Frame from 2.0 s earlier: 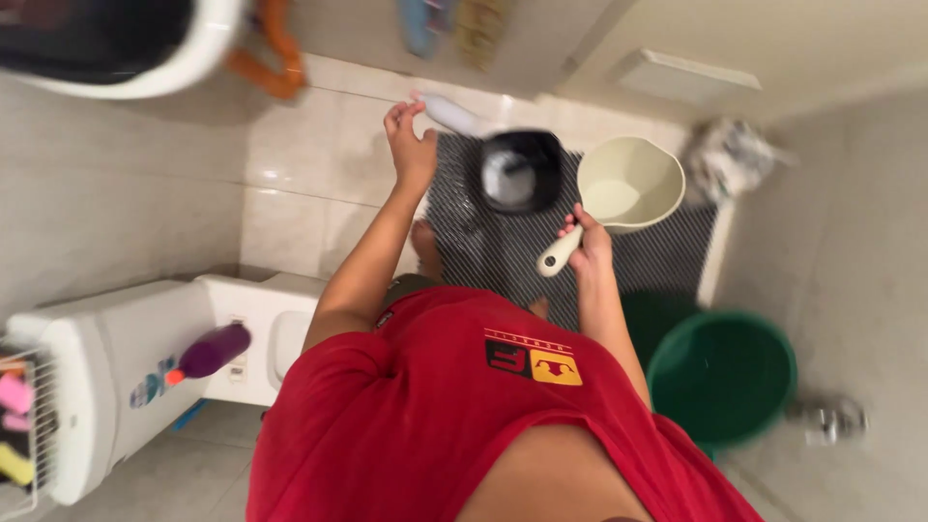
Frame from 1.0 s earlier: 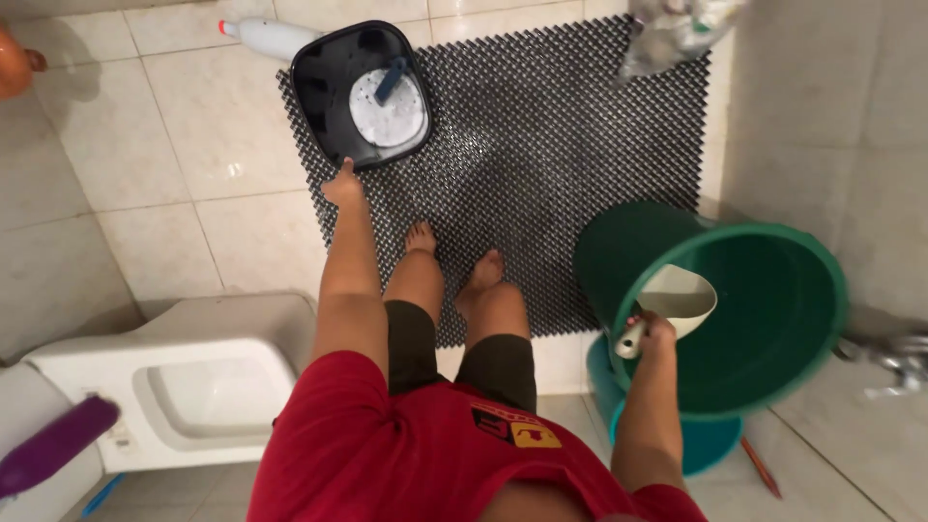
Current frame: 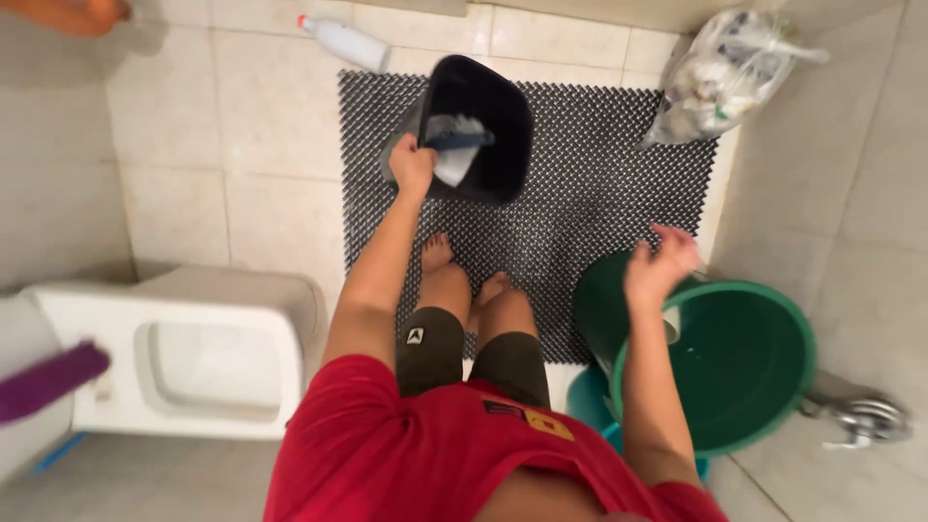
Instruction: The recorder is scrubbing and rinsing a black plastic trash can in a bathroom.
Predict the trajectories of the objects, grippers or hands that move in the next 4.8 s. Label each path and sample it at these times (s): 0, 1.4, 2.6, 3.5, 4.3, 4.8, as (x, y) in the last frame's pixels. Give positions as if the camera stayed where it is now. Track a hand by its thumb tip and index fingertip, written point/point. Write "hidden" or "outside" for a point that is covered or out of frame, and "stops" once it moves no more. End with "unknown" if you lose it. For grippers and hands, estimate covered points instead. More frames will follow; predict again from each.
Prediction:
black plastic trash can: (467, 130) (237, 409) (268, 393) (252, 390) (278, 390) (254, 375)
blue scrub brush: (458, 141) (288, 394) (302, 396) (285, 338) (283, 364) (281, 382)
left hand: (426, 153)/(417, 155) (223, 457)/(212, 460) (248, 462)/(249, 461) (227, 454)/(226, 445) (242, 455)/(238, 447) (244, 440)/(246, 435)
right hand: (637, 247)/(652, 229) (290, 386)/(295, 372) (310, 395)/(314, 381) (292, 342)/(292, 331) (361, 340)/(358, 326) (327, 396)/(319, 384)

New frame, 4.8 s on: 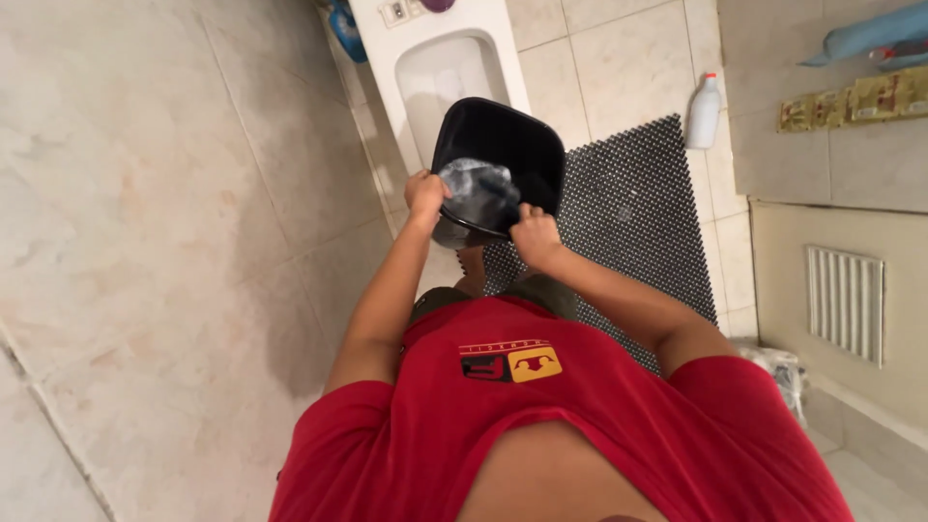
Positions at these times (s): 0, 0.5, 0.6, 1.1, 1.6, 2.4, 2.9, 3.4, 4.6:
black plastic trash can: (496, 171) (450, 180) (448, 179) (368, 217) (361, 202) (486, 134) (525, 43) (525, 58) (406, 146)
blue scrub brush: (503, 199) (455, 166) (454, 145) hidden hidden hidden outside outside hidden
left hand: (440, 187)/(443, 186) (409, 111)/(400, 117) (405, 106)/(396, 106) (365, 113)/(367, 104) (375, 71)/(364, 70) (468, 160)/(477, 141) (541, 114)/(538, 94) (502, 63)/(486, 86) (385, 179)/(379, 184)
right hand: (521, 246)/(521, 234) (493, 202)/(494, 198) (492, 187)/(493, 184) (467, 164)/(456, 158) (473, 140)/(460, 134) (509, 174)/(510, 170) (770, 17)/outside outside (428, 9)/outside

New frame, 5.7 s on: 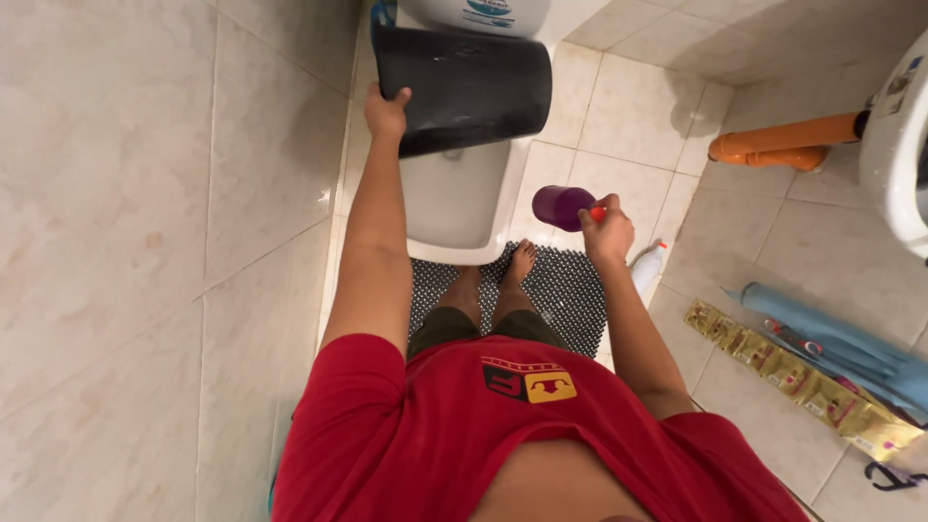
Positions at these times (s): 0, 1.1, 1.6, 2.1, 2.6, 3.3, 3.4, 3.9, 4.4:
black plastic trash can: (461, 90) (438, 104) (438, 104) (438, 104) (438, 104) (438, 104) (435, 103) (427, 113) (430, 124)
purple cleaner bottle: (563, 207) (538, 220) (601, 276) (599, 280) (554, 277) (493, 190) (491, 188) (516, 224) (501, 251)
orange bottle cap: (596, 215) (593, 249) (602, 278) (625, 347) (508, 286) hidden hidden hidden hidden
left hand: (408, 87)/(386, 80) (575, 236)/(576, 203) (623, 268)/(613, 250) (610, 316)/(622, 289) (513, 275)/(514, 248) (347, 147)/(331, 127) (357, 160)/(339, 131) (383, 103)/(369, 112) (356, 88)/(353, 92)
right hand: (582, 209)/(599, 206) (563, 235)/(583, 221) (571, 317)/(625, 245) (597, 327)/(635, 266) (557, 328)/(577, 253) (465, 212)/(507, 174) (466, 212)/(510, 174) (489, 248)/(539, 217) (481, 267)/(523, 233)

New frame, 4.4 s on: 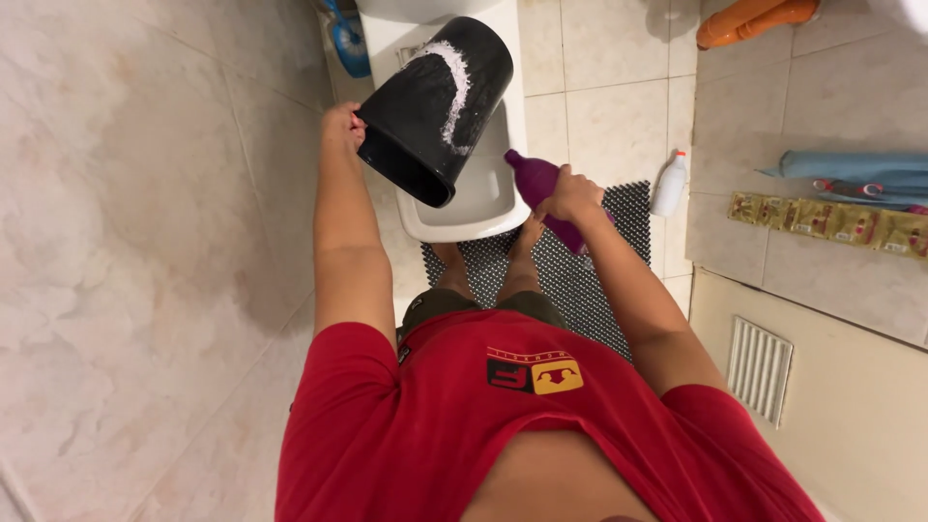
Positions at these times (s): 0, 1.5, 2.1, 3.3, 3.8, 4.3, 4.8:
black plastic trash can: (435, 107) (473, 180) stops
purple cleaner bottle: (548, 197) (543, 168) (542, 178) (725, 77) (766, 68) (685, 35) (446, 42)
orange bottle cap: hidden hidden hidden hidden outside (674, 22) (443, 43)
left hand: (359, 97)/(358, 101) (512, 77)/(518, 87) (525, 123)/(514, 107) (885, 25)/(917, 10) outside (697, 25)/(682, 15) (454, 39)/(439, 33)
right hand: (536, 216)/(564, 171) (532, 206)/(571, 145) (530, 217)/(579, 153) (718, 121)/(792, 35) (765, 113)/(828, 19) (914, 20)/outside outside

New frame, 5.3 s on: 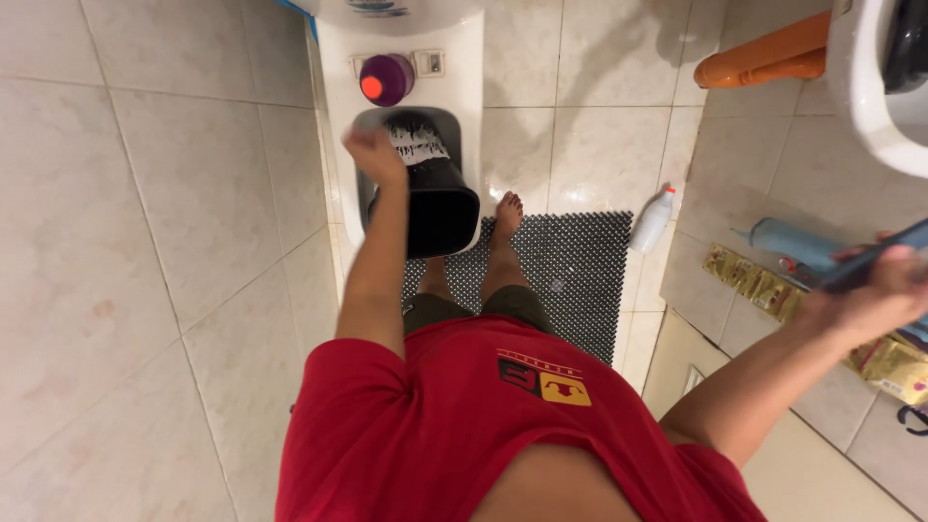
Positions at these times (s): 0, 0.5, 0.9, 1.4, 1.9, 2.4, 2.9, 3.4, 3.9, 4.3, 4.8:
black plastic trash can: (429, 188) (421, 191) (417, 211) (419, 232) (396, 278) (392, 309) (430, 313) (441, 306) (445, 293) (434, 312) (422, 328)
blue scrub brush: (884, 257) (704, 167) (576, 158) (464, 168) (425, 253) (413, 335) (464, 368) (469, 328) (512, 408) (470, 426) (481, 380)
left hand: (383, 126)/(359, 125) (419, 178)/(415, 187) (417, 231)/(407, 233) (400, 298)/(395, 292) (396, 348)/(376, 330) (421, 352)/(403, 341) (467, 351)/(443, 335) (464, 340)/(447, 327) (412, 386)/(412, 356) (407, 410)/(403, 374) (398, 416)/(389, 391)
right hand: (894, 248)/(898, 244) (687, 240)/(708, 204) (601, 207)/(601, 191) (502, 210)/(500, 194) (477, 281)/(463, 252) (480, 327)/(456, 303) (530, 339)/(503, 324) (529, 309)/(510, 299) (573, 384)/(544, 372) (530, 392)/(501, 387) (547, 355)/(517, 339)

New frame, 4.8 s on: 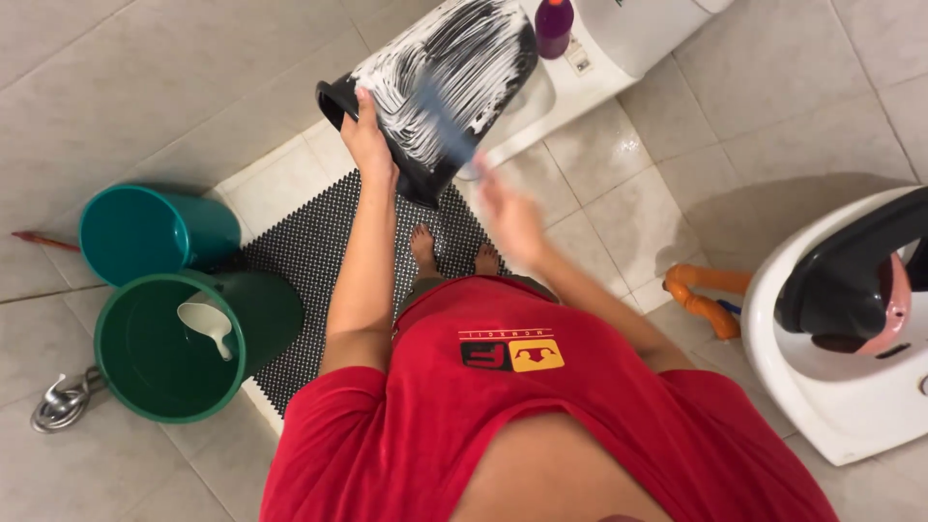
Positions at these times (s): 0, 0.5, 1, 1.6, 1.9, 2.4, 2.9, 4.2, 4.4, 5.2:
black plastic trash can: (432, 94) (441, 120) (442, 151) (440, 153) (422, 124) (420, 101) (430, 103) (431, 95) (423, 99) (432, 98)
blue scrub brush: (448, 126) (443, 116) (465, 146) (445, 174) (458, 115) (440, 86) (447, 81) (420, 106) (521, 54) (399, 128)
left hand: (359, 90)/(370, 81) (397, 113)/(405, 109) (432, 161)/(432, 158) (414, 190)/(406, 175) (414, 180)/(396, 147) (417, 158)/(407, 129) (415, 164)/(413, 138) (392, 164)/(381, 142) (392, 168)/(379, 145) (398, 163)/(385, 135)
right hand: (487, 184)/(486, 153) (481, 165)/(481, 143) (478, 173)/(481, 152) (472, 196)/(469, 178) (478, 156)/(478, 142) (474, 135)/(469, 108) (473, 124)/(472, 97) (465, 148)/(460, 129) (524, 106)/(524, 98) (456, 157)/(446, 137)

